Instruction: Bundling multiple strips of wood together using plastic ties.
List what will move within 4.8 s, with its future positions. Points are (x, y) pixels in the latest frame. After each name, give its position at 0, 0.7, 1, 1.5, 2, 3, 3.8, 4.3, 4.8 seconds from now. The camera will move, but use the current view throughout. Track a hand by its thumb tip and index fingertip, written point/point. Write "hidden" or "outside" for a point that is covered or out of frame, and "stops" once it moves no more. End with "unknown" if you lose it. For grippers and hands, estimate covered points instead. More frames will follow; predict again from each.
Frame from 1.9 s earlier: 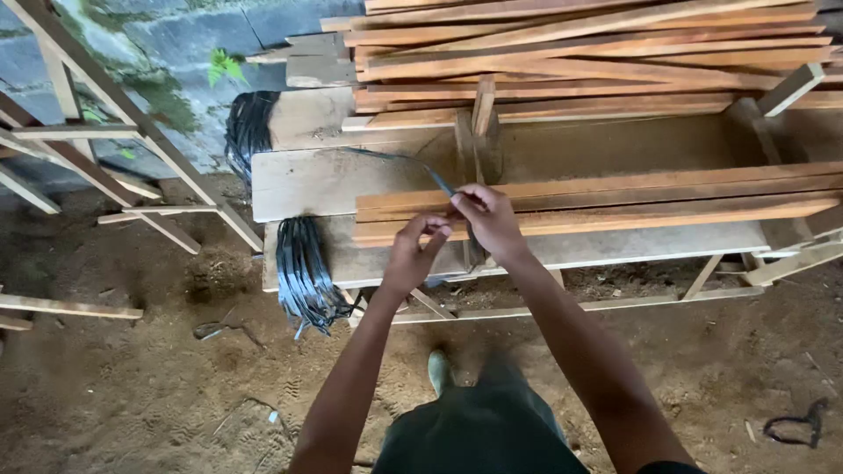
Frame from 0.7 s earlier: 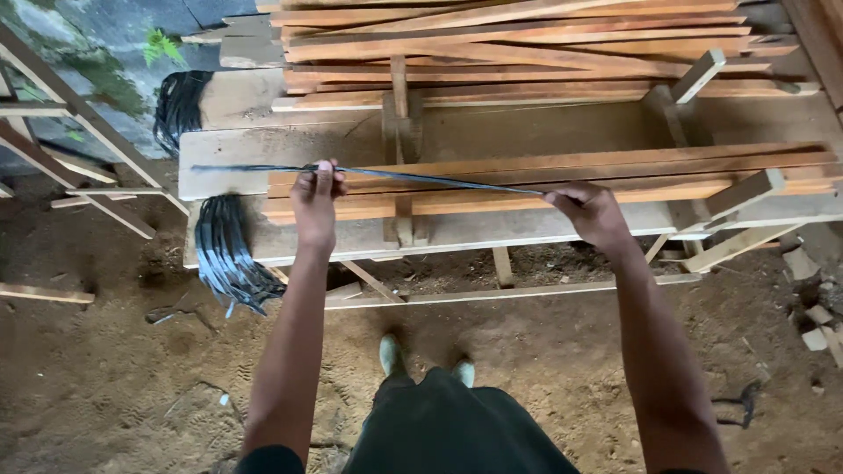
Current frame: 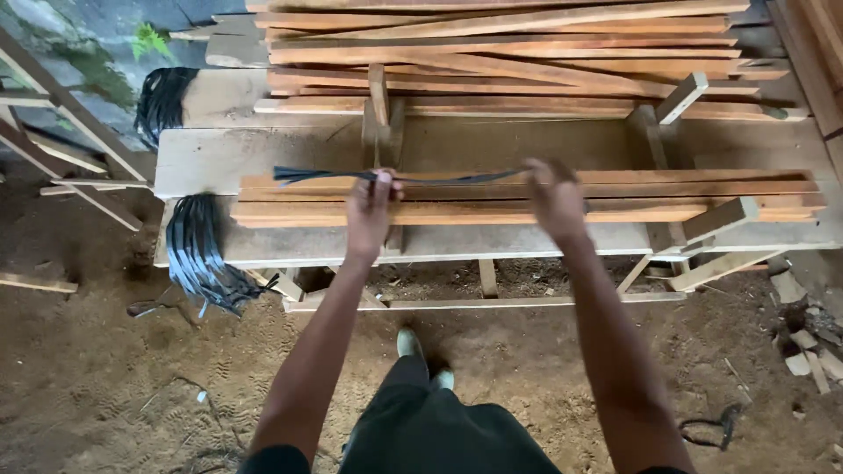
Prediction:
black plastic tie strip: (415, 180) (481, 135) (512, 128) (502, 125) (485, 161) (465, 180) (438, 187) (421, 200) (412, 188)
left hand: (384, 172)/(393, 172) (363, 130)/(372, 127) (347, 116)/(353, 119) (457, 202)/(461, 210) (437, 240)/(445, 237) (438, 245)/(436, 242) (420, 248)/(421, 259) (402, 223)/(407, 238) (409, 162)/(409, 178)
right hand: (527, 181)/(523, 164) (465, 139)/(463, 133) (498, 127)/(498, 126) (508, 122)/(507, 120) (498, 161)/(486, 159) (470, 177)/(470, 177) (442, 211)/(441, 193) (428, 189)/(421, 191) (421, 146)/(424, 155)

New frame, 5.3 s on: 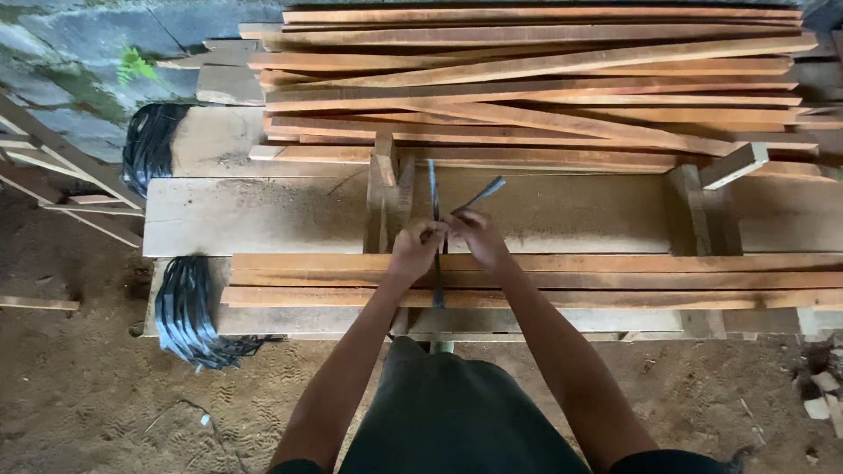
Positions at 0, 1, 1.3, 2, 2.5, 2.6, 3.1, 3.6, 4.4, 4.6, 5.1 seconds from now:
left hand: (439, 230)/(444, 228) (442, 232)/(439, 227) (445, 232)/(443, 227) (453, 238)/(457, 244) (457, 239)/(453, 243) (454, 242)/(451, 244) (442, 233)/(429, 258) (444, 232)/(443, 242) (441, 236)/(435, 246) stops

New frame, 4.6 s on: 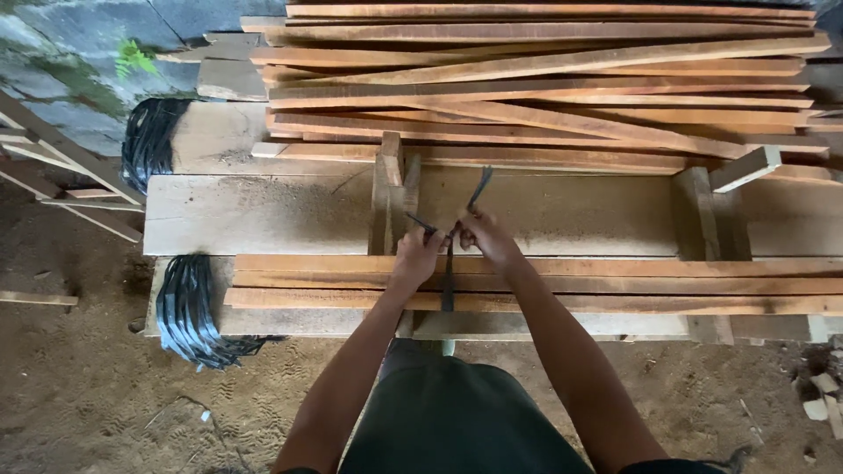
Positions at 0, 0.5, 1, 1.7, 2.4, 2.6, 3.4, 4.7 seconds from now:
black plastic tie strip: (450, 248) (450, 250) (450, 252) (446, 254) (444, 256) (445, 257) (441, 268) (435, 257)
left hand: (440, 230)/(443, 243) (442, 235)/(439, 247) (438, 231)/(437, 246) (437, 230)/(435, 251) (446, 285)/(448, 294) (452, 287)/(448, 294) (421, 268)/(434, 277) (426, 250)/(423, 276)
right hand: (458, 211)/(458, 222) (457, 223)/(459, 229) (458, 226)/(454, 220) (449, 223)/(454, 230) (447, 218)/(457, 219) (448, 216)/(459, 218) (451, 202)/(453, 215) (438, 194)/(443, 198)

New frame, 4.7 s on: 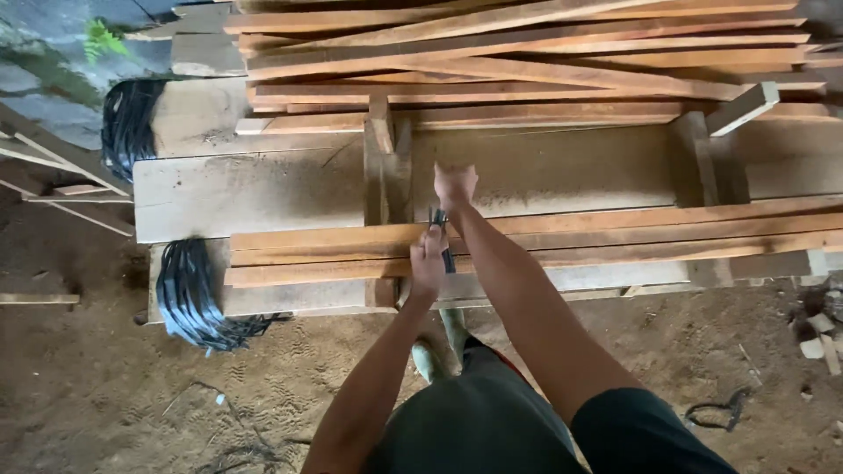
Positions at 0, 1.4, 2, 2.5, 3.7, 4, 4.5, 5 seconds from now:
black plastic tie strip: (441, 232) (436, 231) (435, 228) (428, 234) (438, 236) (440, 237) (446, 235) (436, 251)
left hand: (433, 224)/(432, 252) (428, 230)/(438, 259) (425, 218)/(447, 243) (414, 234)/(430, 250) (423, 232)/(423, 254) (426, 235)/(426, 269) (432, 232)/(448, 257) (438, 218)/(430, 226)
right hand: (439, 167)/(444, 171) (426, 166)/(429, 181) (422, 173)/(422, 188) (423, 175)/(429, 188) (432, 172)/(429, 184) (429, 172)/(432, 188) (434, 180)/(439, 185) (463, 188)/(460, 198)

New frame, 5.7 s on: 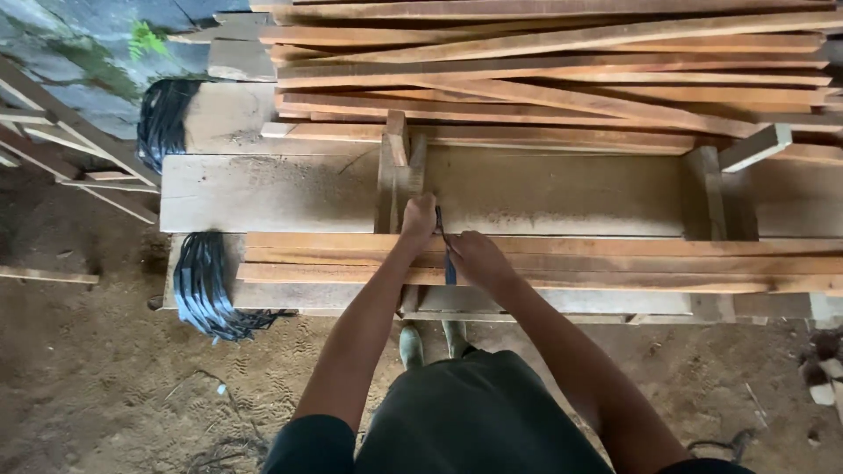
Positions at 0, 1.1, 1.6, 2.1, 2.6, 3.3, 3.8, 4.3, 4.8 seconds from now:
left hand: (432, 205)/(432, 214) (443, 228)/(432, 242) (448, 215)/(443, 227) (449, 217)/(450, 225) (451, 229)/(449, 219) (448, 226)/(443, 228) (451, 231)/(443, 225) (439, 230)/(424, 221) (436, 227)/(424, 218)
right hand: (450, 250)/(450, 243) (447, 247)/(450, 248) (450, 244)/(452, 247) (476, 220)/(473, 234) (440, 194)/(439, 203) (447, 235)/(450, 215) (447, 235)/(447, 223) (445, 232)/(447, 229) (447, 225)/(441, 222)

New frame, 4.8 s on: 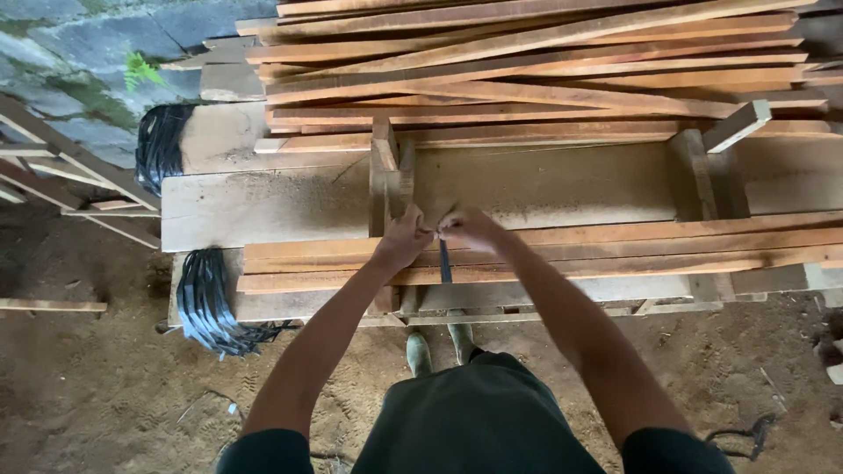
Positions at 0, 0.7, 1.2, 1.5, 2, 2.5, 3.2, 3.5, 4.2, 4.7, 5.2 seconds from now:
bundle of wood strips: (553, 253) (553, 253) (553, 253) (553, 253) (553, 253) (553, 253) (553, 253) (553, 253) (547, 261) (545, 261) (541, 265)
left hand: (432, 235)/(419, 227) (448, 236)/(434, 243) (442, 237)/(430, 245) (442, 243)/(422, 249) (442, 231)/(441, 234) (444, 232)/(442, 223) (435, 261)/(432, 259) (441, 249)/(436, 258) (373, 238)/(365, 247) (370, 252)/(360, 242) (373, 257)/(360, 229)
right hand: (443, 232)/(436, 230) (443, 233)/(442, 235) (441, 231)/(444, 228) (444, 221)/(453, 222) (446, 212)/(453, 213) (431, 190)/(432, 206) (436, 215)/(439, 212) (444, 192)/(444, 201) (447, 228)/(459, 235) (447, 241)/(457, 235) (447, 238)/(456, 232)

